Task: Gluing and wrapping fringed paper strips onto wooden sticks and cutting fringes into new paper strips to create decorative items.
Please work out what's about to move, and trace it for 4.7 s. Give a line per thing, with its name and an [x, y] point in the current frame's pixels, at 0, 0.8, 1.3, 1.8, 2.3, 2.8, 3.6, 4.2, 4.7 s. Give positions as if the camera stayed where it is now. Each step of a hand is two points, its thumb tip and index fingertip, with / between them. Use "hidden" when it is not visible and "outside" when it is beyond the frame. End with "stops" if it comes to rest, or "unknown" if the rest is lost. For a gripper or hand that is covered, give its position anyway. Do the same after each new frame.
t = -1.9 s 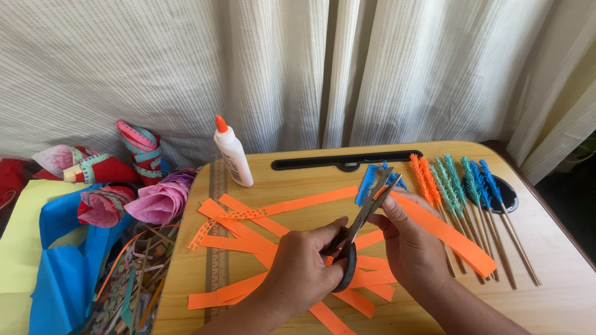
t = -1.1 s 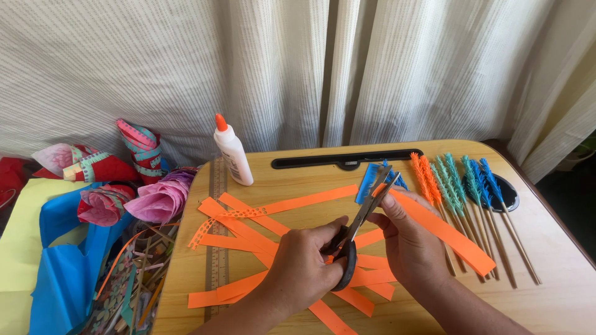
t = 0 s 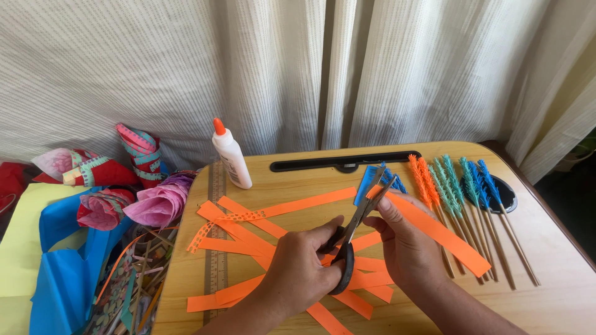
left hand: [348, 256]/[343, 216] [345, 252]/[343, 220] [342, 251]/[340, 219] [346, 255]/[343, 221] [343, 251]/[342, 220] [344, 254]/[345, 223] [342, 251]/[340, 218] [341, 252]/[341, 221] [343, 253]/[346, 230]

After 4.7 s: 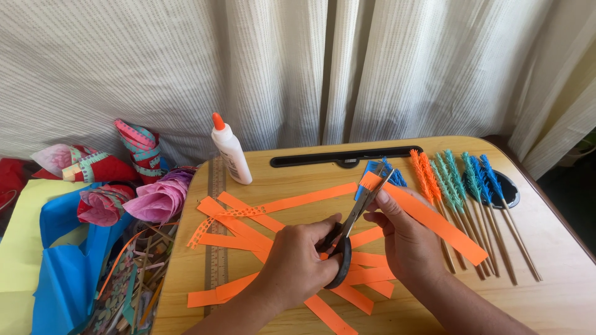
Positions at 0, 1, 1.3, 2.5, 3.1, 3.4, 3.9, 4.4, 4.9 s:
left hand: [344, 248]/[347, 225] [343, 250]/[348, 228] [344, 251]/[333, 257] [341, 247]/[341, 237] [338, 247]/[338, 218] [337, 247]/[339, 230] [337, 249]/[339, 240] [335, 251]/[335, 249] [338, 260]/[345, 260]
right hand: [379, 193]/[377, 204] [378, 195]/[376, 205] [378, 194]/[376, 205] [379, 194]/[376, 202] [379, 194]/[375, 201] [379, 193]/[374, 199] [379, 198]/[409, 167] [380, 196]/[387, 190] [382, 194]/[388, 189]

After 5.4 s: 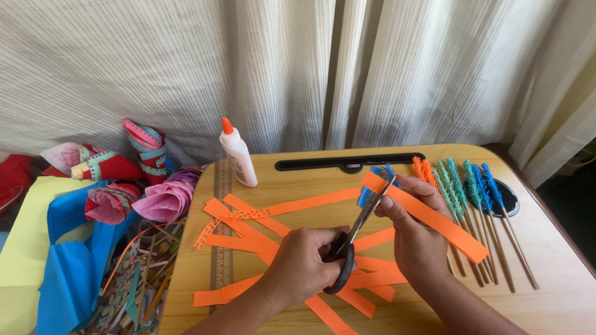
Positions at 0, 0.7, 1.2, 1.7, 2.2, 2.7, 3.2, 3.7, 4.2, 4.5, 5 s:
left hand: [346, 262]/[353, 257] [346, 256]/[338, 260] [344, 251]/[345, 226] [342, 252]/[346, 235] [348, 258]/[347, 253] [344, 254]/[346, 242] [343, 254]/[344, 228] [345, 260]/[345, 258] [343, 253]/[345, 237] [341, 254]/[341, 250] [339, 251]/[333, 252]
right hand: [387, 201]/[398, 183] [386, 202]/[393, 188] [385, 202]/[392, 188] stops

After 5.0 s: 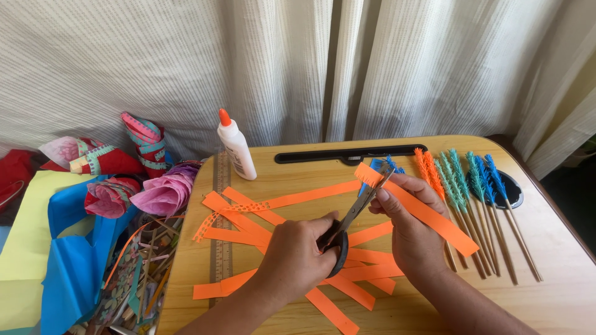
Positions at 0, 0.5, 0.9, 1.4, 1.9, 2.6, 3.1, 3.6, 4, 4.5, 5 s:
left hand: [338, 244]/[332, 245] [339, 245]/[340, 239] [333, 245]/[322, 248] [340, 247]/[340, 244] [339, 245]/[340, 218] [341, 248]/[342, 239] [335, 242]/[334, 236] [332, 243]/[323, 246] [340, 247]/[343, 231] [338, 248]/[336, 249] [339, 247]/[338, 245]

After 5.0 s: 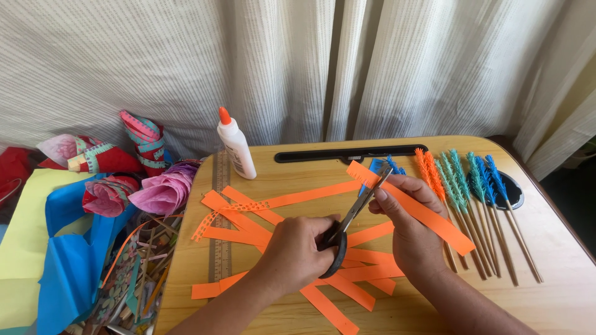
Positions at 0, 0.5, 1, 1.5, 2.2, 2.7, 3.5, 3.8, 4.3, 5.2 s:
black-handled scissors: [346, 221] [344, 220] [342, 218] [296, 180] [302, 180] [331, 190] [311, 185] [313, 184] [308, 179] [302, 176]
orange paper strip with fringe cuts: [413, 207] [415, 208] [418, 206] [417, 210] [408, 228] [429, 204] [409, 248] [402, 255] [411, 227] [411, 225]
left hand: [339, 246]/[338, 244] [337, 241]/[341, 217] [348, 254]/[355, 213] [324, 207]/[314, 187] [327, 217]/[319, 196] [343, 234]/[333, 195] [329, 218]/[323, 186] [330, 220]/[324, 185] [330, 215]/[321, 187] [323, 207]/[316, 181]
right hand: [380, 193]/[386, 182] [382, 194]/[388, 184] [385, 195]/[391, 176] [381, 197]/[386, 198] [366, 217]/[370, 215] [397, 193]/[403, 192] [389, 219]/[392, 217] [386, 228]/[387, 223] [372, 211]/[379, 211] [369, 225]/[376, 219]

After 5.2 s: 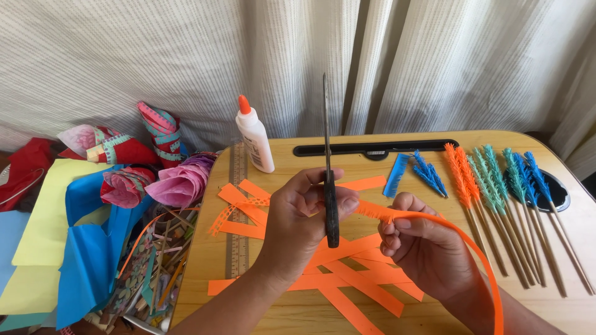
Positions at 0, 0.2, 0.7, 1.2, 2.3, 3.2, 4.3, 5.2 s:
black-handled scissors: [329, 169] [337, 171] [340, 171] [336, 169] [378, 217] stops
orange paper strip with fringe cuts: [449, 225] [449, 226] [446, 226] [449, 222] [483, 229] stops
left hand: [352, 203]/[343, 175] [358, 211]/[348, 185] [356, 210]/[347, 188] [354, 209]/[344, 182] [370, 243]/[378, 218] [373, 244]/[378, 214] [373, 245]/[374, 211] [373, 244]/[372, 208]
right hand: [398, 224]/[405, 218] [397, 225]/[402, 213] [408, 215]/[403, 226] [406, 210]/[401, 213] [419, 195]/[420, 196] [413, 197]/[413, 199] [415, 197]/[412, 198] [417, 194]/[412, 190]

